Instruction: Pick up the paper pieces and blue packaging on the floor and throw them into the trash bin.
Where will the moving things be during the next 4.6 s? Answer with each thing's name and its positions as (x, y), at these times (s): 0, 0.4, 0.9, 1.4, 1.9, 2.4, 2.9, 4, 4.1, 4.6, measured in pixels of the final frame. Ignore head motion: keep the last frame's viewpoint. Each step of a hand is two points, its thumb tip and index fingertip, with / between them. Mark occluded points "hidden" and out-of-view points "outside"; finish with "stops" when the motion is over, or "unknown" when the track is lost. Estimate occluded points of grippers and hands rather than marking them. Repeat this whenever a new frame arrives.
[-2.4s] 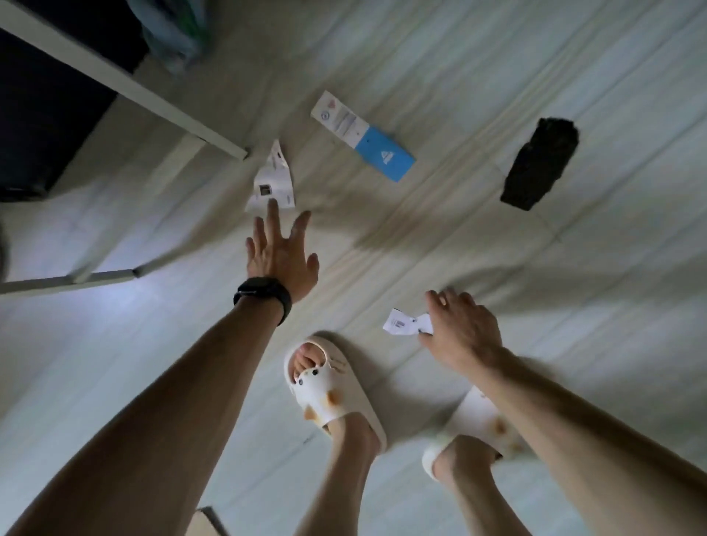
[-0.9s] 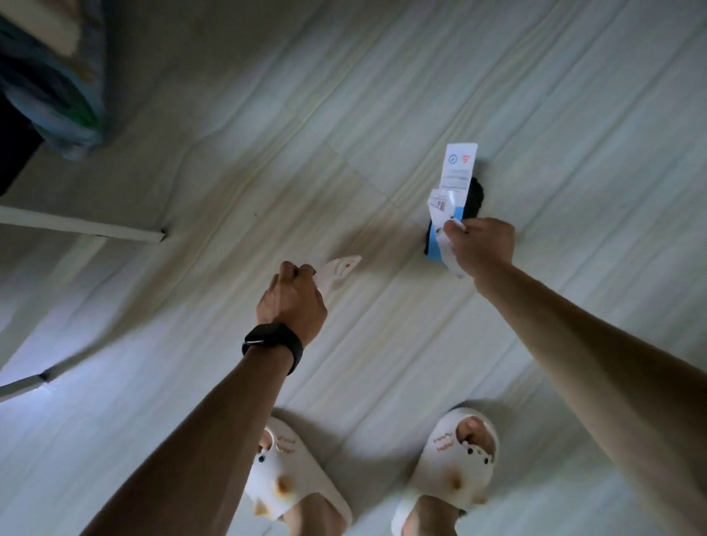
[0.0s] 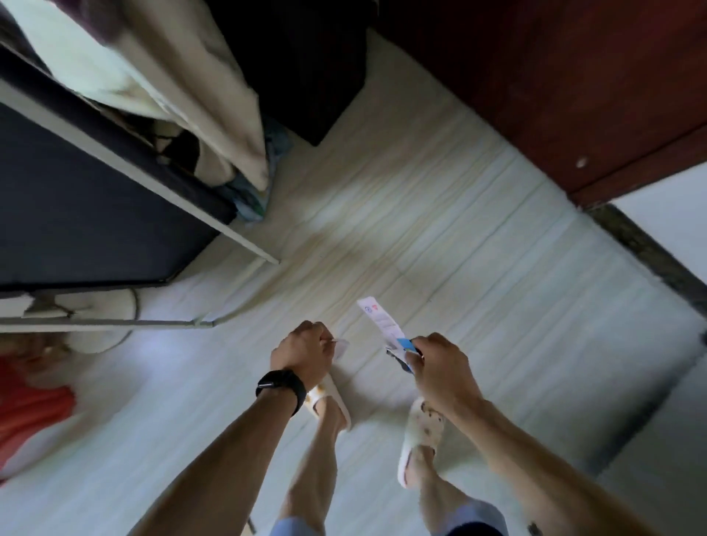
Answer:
white paper with QR code: (337, 347) outside hidden hidden hidden outside outside hidden hidden hidden
small white paper scrap: (393, 345) (359, 531) hidden hidden outside outside outside hidden hidden hidden
blue and white packaging card: (388, 326) (349, 486) hidden hidden outside outside outside outside stops
black wrapper: (400, 361) outside hidden hidden hidden hidden hidden outside stops
left hand: (330, 338)/(329, 342) outside unknown
right hand: (413, 354)/(413, 357) (415, 528)/outside unknown

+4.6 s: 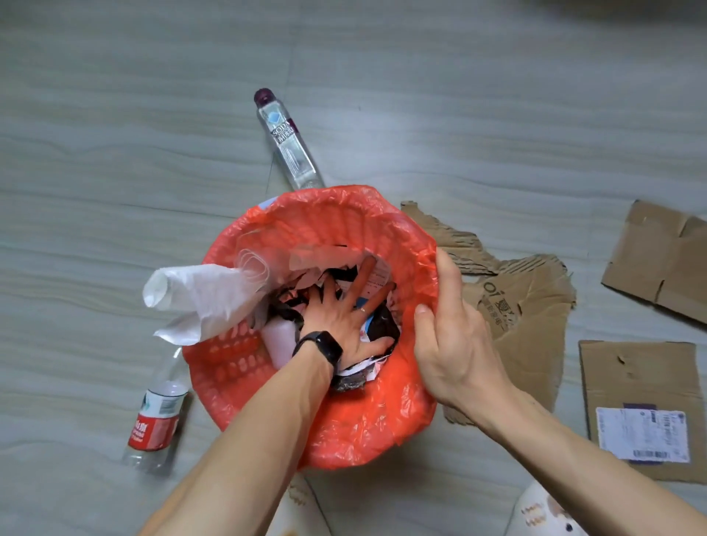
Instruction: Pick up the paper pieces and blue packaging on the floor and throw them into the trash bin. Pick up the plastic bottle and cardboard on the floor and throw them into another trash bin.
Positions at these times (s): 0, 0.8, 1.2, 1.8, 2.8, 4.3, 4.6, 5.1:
mesh trash basket with red bag: (315, 326) (282, 338) (177, 343) (148, 345) stops
plastic bottle with red cap: (158, 414) (158, 414) (158, 414) (158, 414) (151, 429) (147, 125) hidden hidden
creased torn cardboard piece: (433, 333) (433, 333) (433, 333) (433, 333) (376, 369) (384, 118) hidden hidden
left hand: (394, 337)/(392, 278) (247, 423)/(245, 374) (122, 439)/(135, 406) (146, 484)/(105, 457) (182, 460)/(179, 448) (195, 188)/(90, 118) unknown
right hand: (422, 302)/(435, 239) (352, 399)/(369, 347) (223, 389)/(223, 349) (311, 410)/(342, 366) (366, 422)/(420, 391) (421, 155)/(443, 122) unknown

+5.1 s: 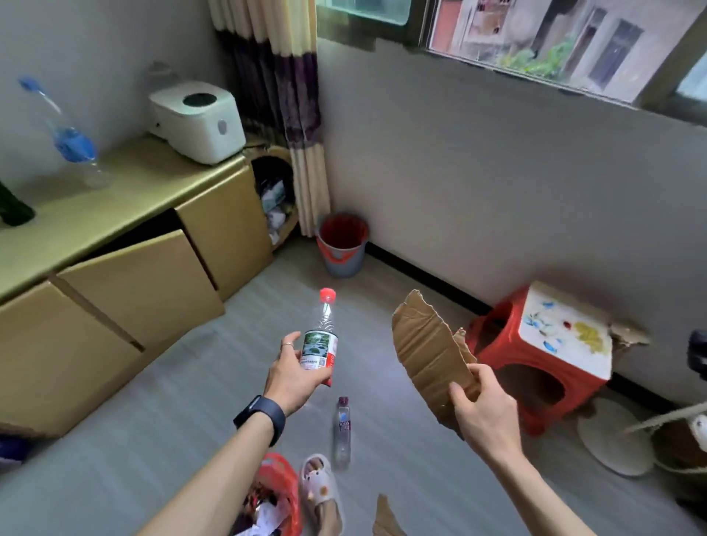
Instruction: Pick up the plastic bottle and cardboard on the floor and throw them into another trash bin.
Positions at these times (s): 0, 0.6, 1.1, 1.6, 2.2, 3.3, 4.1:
plastic bottle with red cap: (320, 340) (319, 215) (331, 195) (324, 213) (326, 217) (349, 222) (349, 224)
creased torn cardboard piece: (433, 359) (386, 217) (372, 203) (346, 233) (338, 244) stops
left hand: (333, 374)/(301, 336) (321, 216)/(303, 217) (335, 190)/(318, 199) (323, 220)/(318, 216) (323, 223)/(322, 217) (327, 240)/(331, 237) (323, 232)/(326, 232)
right hand: (456, 387)/(462, 374) (401, 226)/(405, 220) (385, 200)/(384, 202) (352, 229)/(357, 235) (343, 240)/(344, 244) (352, 223)/(353, 224) (355, 230)/(354, 228)

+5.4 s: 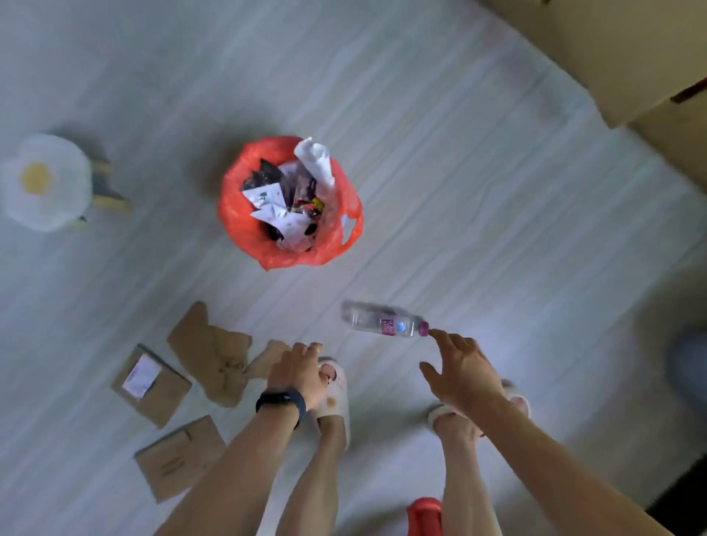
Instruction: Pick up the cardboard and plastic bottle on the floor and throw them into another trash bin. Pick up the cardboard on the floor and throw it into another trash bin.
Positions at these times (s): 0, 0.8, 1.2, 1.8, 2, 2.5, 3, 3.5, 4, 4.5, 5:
plastic bottle with purple cap: (386, 322) (350, 331) (364, 387) outside outside outside outside outside outside hidden hidden
small pointed cardboard scrap: (266, 360) (275, 355) (288, 350) (563, 431) (682, 457) outside outside outside outside hidden hidden
left hand: (324, 369)/(321, 345) (284, 362)/(270, 348) (279, 365)/(283, 353) (519, 410)/(511, 395) (616, 432)/(614, 412) outside outside outside outside outside (523, 482)/(507, 429)
right hand: (423, 360)/(435, 324) (365, 347)/(373, 319) (358, 373)/(386, 349) outside outside outside outside outside outside outside outside

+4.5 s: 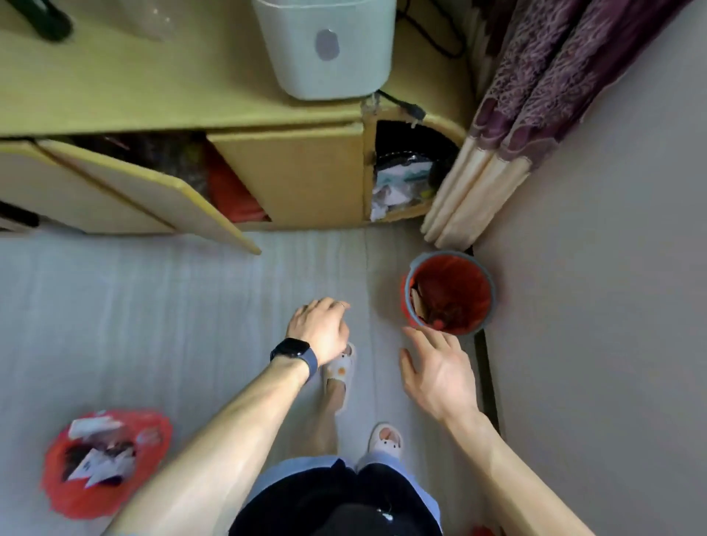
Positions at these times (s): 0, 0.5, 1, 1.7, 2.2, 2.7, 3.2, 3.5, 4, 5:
large torn printed cardboard: outside outside outside outside outside outside outside outside outside (287, 482)
flattened cardboard box with printed text: outside outside outside outside outside outside outside outside outside (202, 513)
left hand: (339, 322)/(345, 302) outside/(178, 534) outside outside outside outside outside outside outside outside/(205, 507)
right hand: (406, 356)/(408, 335) (212, 525)/(209, 496) outside outside outside outside outside outside outside (316, 501)/(316, 496)

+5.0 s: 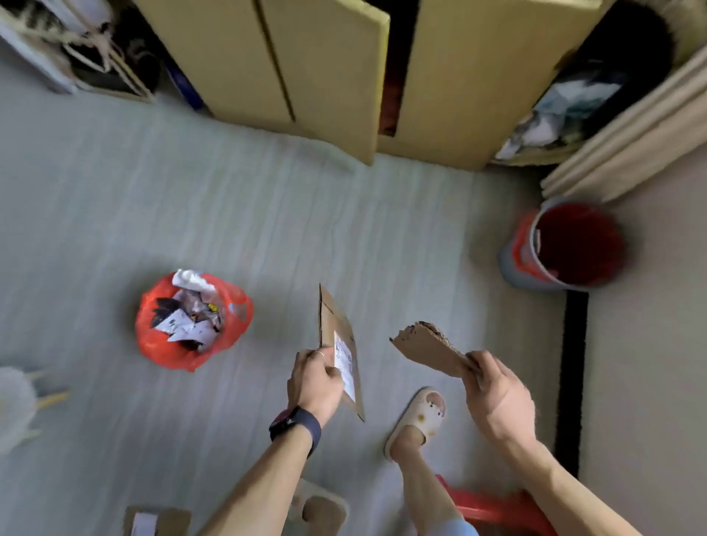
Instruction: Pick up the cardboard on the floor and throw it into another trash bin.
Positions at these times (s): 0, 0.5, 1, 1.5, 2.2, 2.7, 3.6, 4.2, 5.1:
large torn printed cardboard: (431, 348) (637, 278) (660, 236) (625, 221) (565, 227) (617, 196) hidden hidden hidden
flattened cardboard box with printed text: (340, 351) (563, 256) (595, 229) (573, 226) (556, 225) (590, 209) hidden hidden hidden
left hand: (326, 371)/(336, 351) (528, 254)/(530, 241) (594, 209)/(585, 207) (574, 205)/(563, 205) (550, 214)/(548, 210) (554, 215)/(550, 209) (236, 413)/(233, 391) outside (175, 532)/outside
right hand: (467, 370)/(467, 366) (675, 312)/(680, 305) (686, 262)/(685, 258) (640, 244)/(641, 239) (544, 248)/(549, 240) (593, 241)/(587, 232) (291, 351)/(273, 333) outside (146, 533)/(121, 516)

